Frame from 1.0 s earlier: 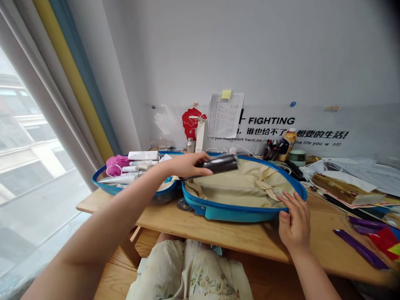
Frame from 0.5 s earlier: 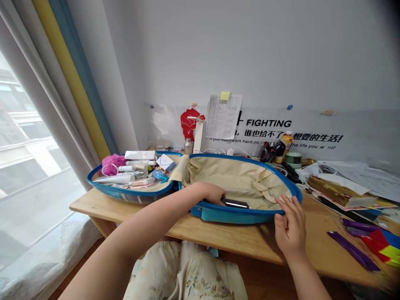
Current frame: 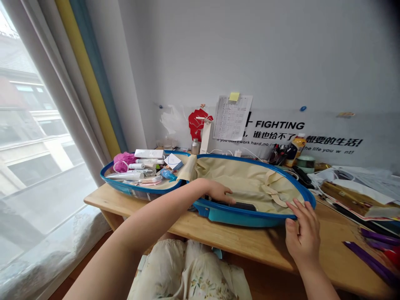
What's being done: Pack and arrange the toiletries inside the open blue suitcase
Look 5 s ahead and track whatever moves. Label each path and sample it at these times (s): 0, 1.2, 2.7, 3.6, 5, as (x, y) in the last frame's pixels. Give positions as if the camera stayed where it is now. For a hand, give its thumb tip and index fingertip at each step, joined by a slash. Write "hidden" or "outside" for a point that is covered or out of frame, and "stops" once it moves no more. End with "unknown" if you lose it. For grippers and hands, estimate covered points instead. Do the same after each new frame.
long white box: (149, 153) (154, 152) (240, 193) (236, 194) (236, 194)
white box with blue curve: (173, 161) (173, 161) (173, 161) (173, 161) (271, 187)

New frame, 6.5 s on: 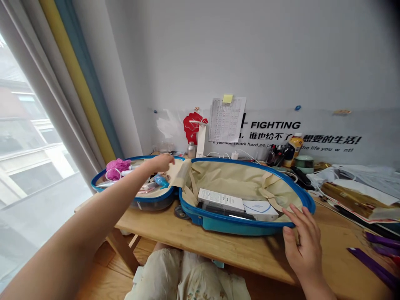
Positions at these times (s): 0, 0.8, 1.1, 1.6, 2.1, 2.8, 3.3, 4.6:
small blue bottle: (161, 181) (176, 155) (233, 174) (252, 188) (250, 188) stops
toothpaste tube: (118, 184) (118, 184) (118, 184) (118, 184) (118, 184) (118, 184) (116, 183) (196, 152)
left hand: (171, 168)/(177, 164) (176, 164)/(174, 158) (228, 182)/(223, 173) (245, 195)/(241, 187) (243, 192)/(241, 184) (208, 158)/(206, 155) (126, 174)/(127, 171) (187, 144)/(183, 144)

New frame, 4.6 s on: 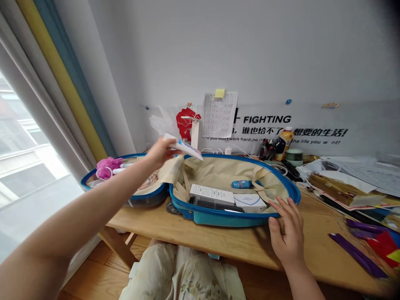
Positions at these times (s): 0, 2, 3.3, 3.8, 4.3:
toothpaste tube: (184, 148) (238, 178) stops
clear glass bottle: hidden hidden (114, 179) (116, 177) (125, 165)
left hand: (177, 140)/(174, 140) (173, 152)/(175, 147) (118, 182)/(123, 176) (123, 182)/(128, 173) (129, 171)/(129, 163)

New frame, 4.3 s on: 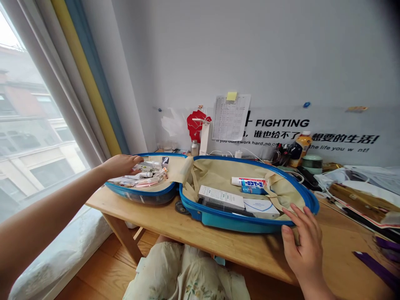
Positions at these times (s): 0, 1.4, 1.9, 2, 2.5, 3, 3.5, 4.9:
clear glass bottle: (139, 163) (213, 185) stops
slim white bottle: hidden (142, 169) (147, 167) (148, 166) (153, 164) (207, 148) (223, 174) (214, 180)
left hand: (141, 169)/(142, 162) (212, 183)/(212, 181) (158, 153)/(162, 151) (153, 160)/(157, 155) (159, 165)/(160, 160) (210, 155)/(214, 148) (227, 178)/(228, 172) (161, 155)/(167, 153)

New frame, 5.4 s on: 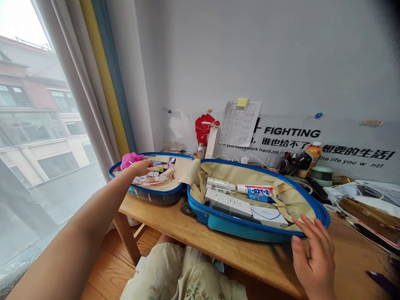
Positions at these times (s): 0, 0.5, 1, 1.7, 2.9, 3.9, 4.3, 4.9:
small white tube: (150, 168) (149, 166) (214, 161) (227, 177) (223, 178) stops
pack of cotton swabs: (154, 179) (154, 179) (154, 179) (154, 179) (153, 180) (282, 222) (273, 214) (273, 214)
left hand: (148, 171)/(152, 167) (150, 168)/(154, 164) (208, 166)/(214, 159) (226, 182)/(226, 178) (164, 177)/(157, 167) (282, 229)/(278, 216) (259, 192)/(260, 189) (149, 188)/(162, 180)

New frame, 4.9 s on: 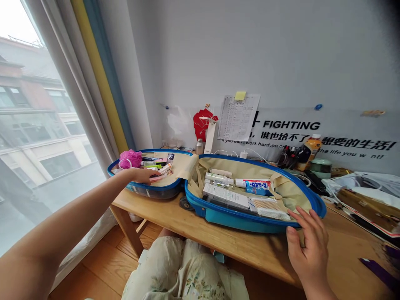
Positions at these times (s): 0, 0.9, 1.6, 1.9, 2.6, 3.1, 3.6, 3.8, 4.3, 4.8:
pink hand mirror: (157, 177) (252, 180) (265, 190) stops
small beige bottle: (166, 168) (166, 168) (166, 168) (165, 168) (165, 168) (180, 151) (223, 164) (222, 168) stops
left hand: (147, 185)/(160, 177) (243, 180)/(247, 175) (241, 189)/(261, 179) (197, 158)/(205, 151) (164, 172)/(164, 167) (181, 155)/(179, 152) (220, 165)/(221, 160) (221, 172)/(220, 167) (207, 148)/(211, 146) (151, 168)/(152, 163)

